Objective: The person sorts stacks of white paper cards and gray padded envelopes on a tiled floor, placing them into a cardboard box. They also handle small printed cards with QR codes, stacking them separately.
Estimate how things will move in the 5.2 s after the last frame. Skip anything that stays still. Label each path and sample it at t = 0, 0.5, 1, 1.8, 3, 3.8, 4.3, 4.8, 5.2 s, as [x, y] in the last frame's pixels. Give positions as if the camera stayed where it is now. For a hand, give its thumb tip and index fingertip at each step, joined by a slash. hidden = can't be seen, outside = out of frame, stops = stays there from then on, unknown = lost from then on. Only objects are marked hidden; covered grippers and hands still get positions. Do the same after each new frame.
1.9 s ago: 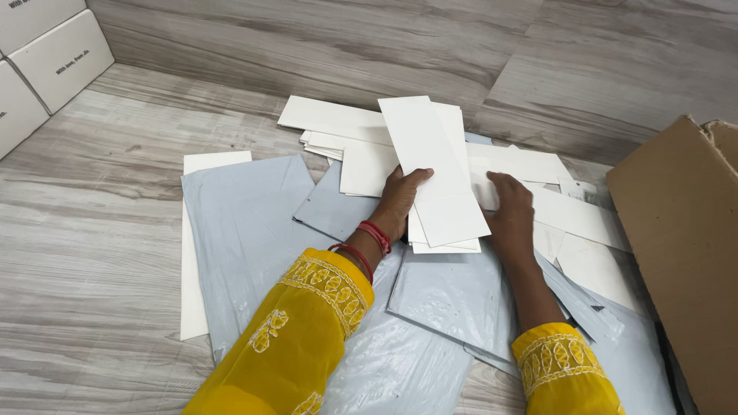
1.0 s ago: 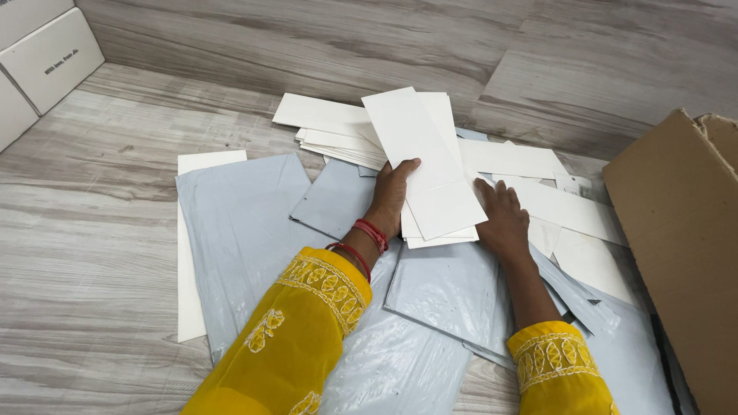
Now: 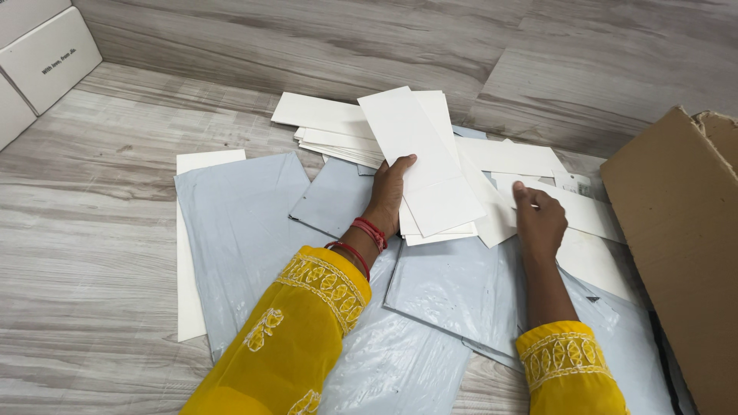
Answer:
stack of white cards: [424, 165] [424, 165] [425, 166] [426, 166] [426, 172] [426, 173] [432, 179] [494, 158] [559, 148]
white paper card: [490, 207] [486, 194] [492, 207] [492, 208] [431, 178] [429, 176] hidden hidden hidden
white paper card: hidden hidden hidden hidden [476, 152] [520, 157] [437, 184] hidden hidden
left hand: [414, 156]/[412, 151] [414, 156]/[414, 151] [414, 156]/[411, 154] [415, 157]/[415, 153] [421, 153]/[420, 156] [419, 160]/[418, 159] [431, 164]/[424, 161] [464, 199]/[448, 174] [467, 195]/[464, 169]
right hand: [515, 186]/[523, 196] [467, 207]/[500, 186] [501, 204]/[522, 194] [514, 192]/[520, 194] [480, 192]/[479, 189] [544, 195]/[547, 186] [485, 191]/[473, 190] [510, 178]/[504, 175] [522, 171]/[502, 162]

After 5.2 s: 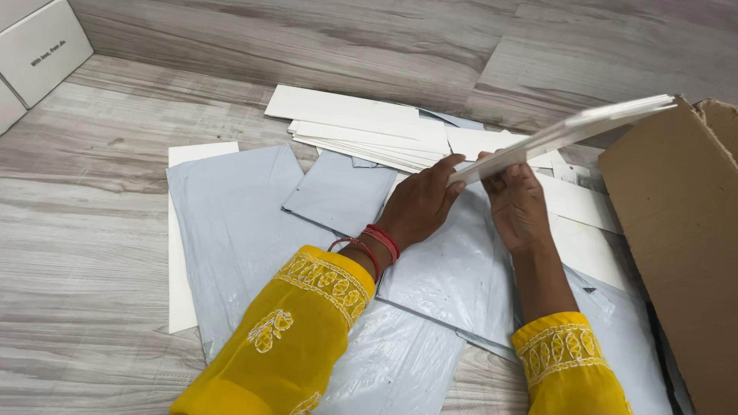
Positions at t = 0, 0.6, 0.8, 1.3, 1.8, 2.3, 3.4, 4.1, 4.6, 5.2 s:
stack of white cards: [553, 138] [457, 133] [426, 150] [434, 154] [565, 144] outside hidden hidden hidden hidden
brown cardboard box: [683, 242] [683, 242] [683, 242] [683, 242] [683, 242] [683, 242] outside [734, 274] stops
left hand: [461, 187]/[457, 160] [449, 174]/[428, 175] [416, 155]/[423, 165] [419, 149]/[433, 166] [515, 169]/[509, 190] outside outside outside [705, 349]/[723, 299] [540, 308]/[513, 281]
right hand: [516, 162]/[496, 153] [464, 179]/[469, 164] [453, 179]/[464, 160] [454, 206]/[448, 173] [594, 179]/[603, 160] outside [706, 245]/[713, 243] [700, 227]/[722, 231] [649, 171]/[663, 164] [517, 210]/[538, 193]

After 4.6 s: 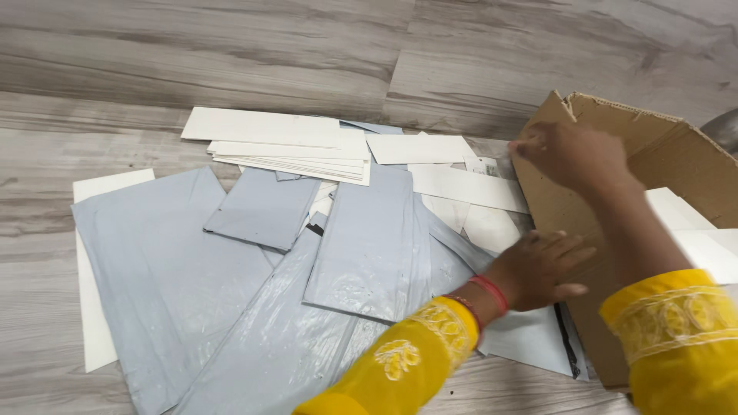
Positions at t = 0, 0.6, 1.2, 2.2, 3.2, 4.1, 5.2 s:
second stack of white cards: [467, 187] [467, 187] [463, 179] [454, 154] [460, 177] [463, 174] [450, 144]
left hand: [584, 293]/[592, 249] [455, 284]/[435, 265] [430, 191]/[419, 183] [425, 154]/[426, 152] [420, 167]/[392, 139] [409, 171]/[398, 165] [402, 133]/[409, 135]
right hand: [520, 152]/[533, 146] [435, 202]/[453, 185] [439, 199]/[452, 185] [488, 171]/[491, 169] [468, 180]/[457, 178] [469, 176]/[459, 174] [451, 187]/[439, 178]

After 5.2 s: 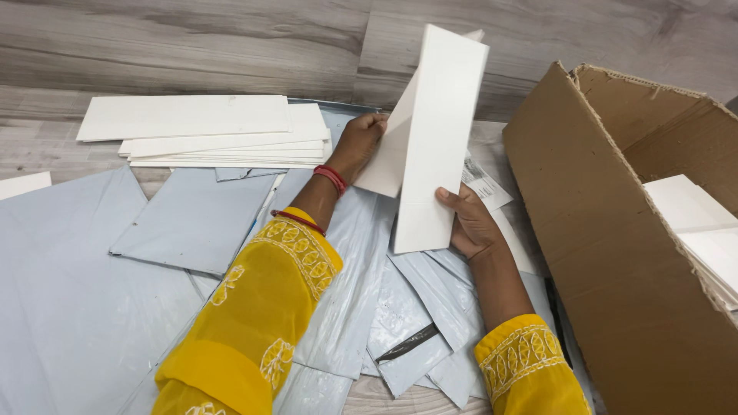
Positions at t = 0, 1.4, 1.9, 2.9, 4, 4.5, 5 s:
second stack of white cards: [439, 138] [383, 159] [369, 170] [281, 205] [358, 174] [366, 176] [352, 182]
white paper card: [236, 143] [251, 156] [247, 179] [212, 172] hidden hidden hidden
white paper card: [184, 116] [184, 116] [184, 116] [184, 116] [200, 117] [229, 155] [204, 117]
left hand: [382, 120]/[392, 121] [285, 200]/[275, 164] [291, 212]/[285, 192] [269, 153]/[270, 187] [274, 151]/[244, 121] [281, 181]/[274, 169] [216, 137]/[220, 122]
right hand: [440, 191]/[426, 177] [385, 190]/[382, 178] [381, 195]/[375, 185] [291, 232]/[299, 216] [350, 194]/[359, 179] [353, 195]/[361, 181] [355, 194]/[352, 187]

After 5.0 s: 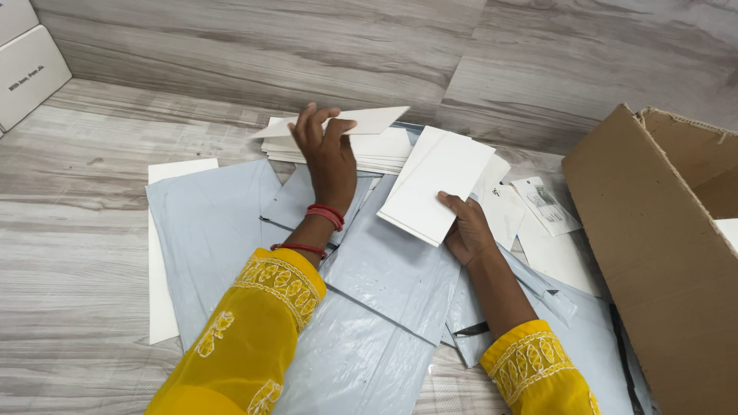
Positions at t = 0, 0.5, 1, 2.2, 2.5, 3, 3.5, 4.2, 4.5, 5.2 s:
second stack of white cards: [438, 184] [441, 173] [511, 123] [449, 170] [425, 162] [652, 125] outside hidden hidden hidden
white paper card: [334, 122] [443, 167] hidden hidden hidden hidden hidden hidden hidden hidden
brown cardboard box: [663, 248] [663, 248] [663, 248] [663, 248] [663, 248] [663, 248] [735, 283] [691, 262] [684, 258] [688, 247]
left hand: [346, 137]/[354, 125] [408, 170]/[418, 163] [437, 192]/[429, 166] [419, 182]/[415, 189] [402, 175]/[410, 181] [552, 217]/[554, 223] outside/[731, 283] [712, 272]/[697, 273] [703, 273]/[692, 271] [696, 278]/[687, 275]
right hand: [442, 193]/[435, 190] [455, 187]/[446, 187] [482, 177]/[472, 164] [429, 197]/[474, 162] [402, 227]/[408, 194] [668, 169]/[666, 151] outside [653, 243]/[650, 200] [663, 239]/[663, 219] [656, 215]/[678, 223]

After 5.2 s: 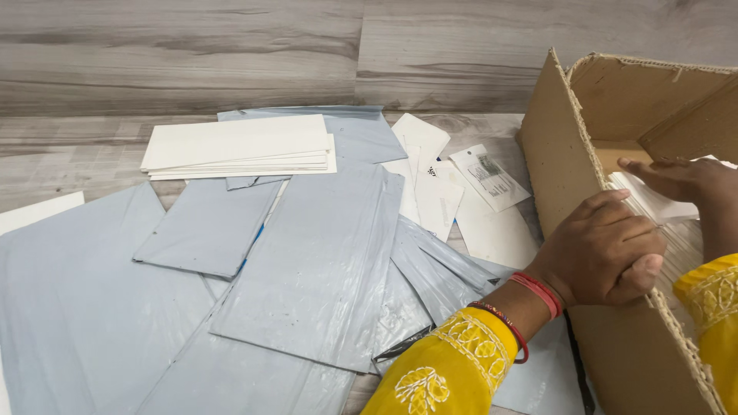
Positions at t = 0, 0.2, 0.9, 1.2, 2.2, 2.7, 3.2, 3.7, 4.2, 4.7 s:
white paper card: [235, 141] [235, 141] [235, 141] [235, 141] [246, 146] [279, 164] [299, 165] [305, 164] [264, 163] [259, 157]
white paper card: hidden hidden hidden hidden hidden hidden hidden hidden [325, 157] [334, 177]
brown cardboard box: [640, 225] [646, 221] [635, 225] [640, 266] [314, 245] stops
left hand: [652, 259]/[643, 254] [648, 265]/[643, 256] [645, 264]/[637, 258] [666, 284]/[662, 259] [257, 171]/[240, 158] [259, 171]/[230, 157] [262, 169]/[241, 155] [265, 168]/[249, 155] [275, 166]/[269, 153] [228, 159]/[245, 151]
right hand: [617, 172]/[642, 177] [631, 170]/[657, 179] [653, 133]/[684, 156] [611, 71]/[639, 77] [292, 192]/[309, 174] [304, 216]/[329, 173] [317, 209]/[361, 165] [357, 168]/[374, 150] [351, 161]/[353, 157] [356, 165]/[362, 157]

